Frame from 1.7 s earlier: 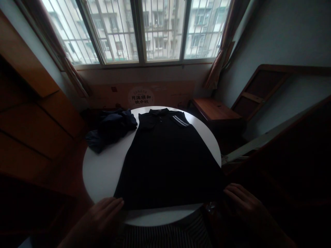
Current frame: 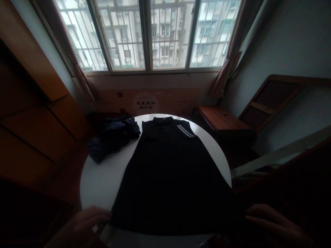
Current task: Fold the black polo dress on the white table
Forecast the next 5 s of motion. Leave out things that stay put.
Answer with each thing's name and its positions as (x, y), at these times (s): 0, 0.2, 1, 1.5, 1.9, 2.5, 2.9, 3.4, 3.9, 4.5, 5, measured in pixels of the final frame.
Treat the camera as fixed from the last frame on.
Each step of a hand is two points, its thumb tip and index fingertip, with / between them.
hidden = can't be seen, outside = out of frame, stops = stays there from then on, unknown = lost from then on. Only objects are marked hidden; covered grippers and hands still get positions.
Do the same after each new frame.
black polo dress: (172, 176) (172, 177) (173, 157) (172, 143) (170, 141) (170, 139) (170, 140) (170, 140) (172, 172) stops
right hand: (261, 224)/(244, 220) (265, 231)/(245, 225) (230, 145)/(228, 142) (198, 123)/(199, 122) (191, 120)/(191, 120) (200, 150)/(204, 143) (211, 155)/(205, 156) (212, 154)/(205, 155) (240, 197)/(225, 196) (189, 151)/(186, 144) (195, 160)/(192, 151)

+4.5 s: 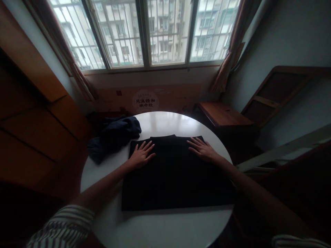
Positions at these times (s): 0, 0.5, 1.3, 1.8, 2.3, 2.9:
black polo dress: (173, 173) (173, 173) (172, 169) (192, 167) (198, 172) (197, 170)
left hand: (154, 154)/(155, 145) (133, 157)/(129, 151) (143, 149)/(141, 147) (170, 127)/(162, 120) unknown
right hand: (191, 149)/(188, 142) (197, 158)/(194, 150) (125, 210)/(121, 205) (195, 180)/(185, 172) (237, 192)/(228, 183) (220, 188)/(226, 180)

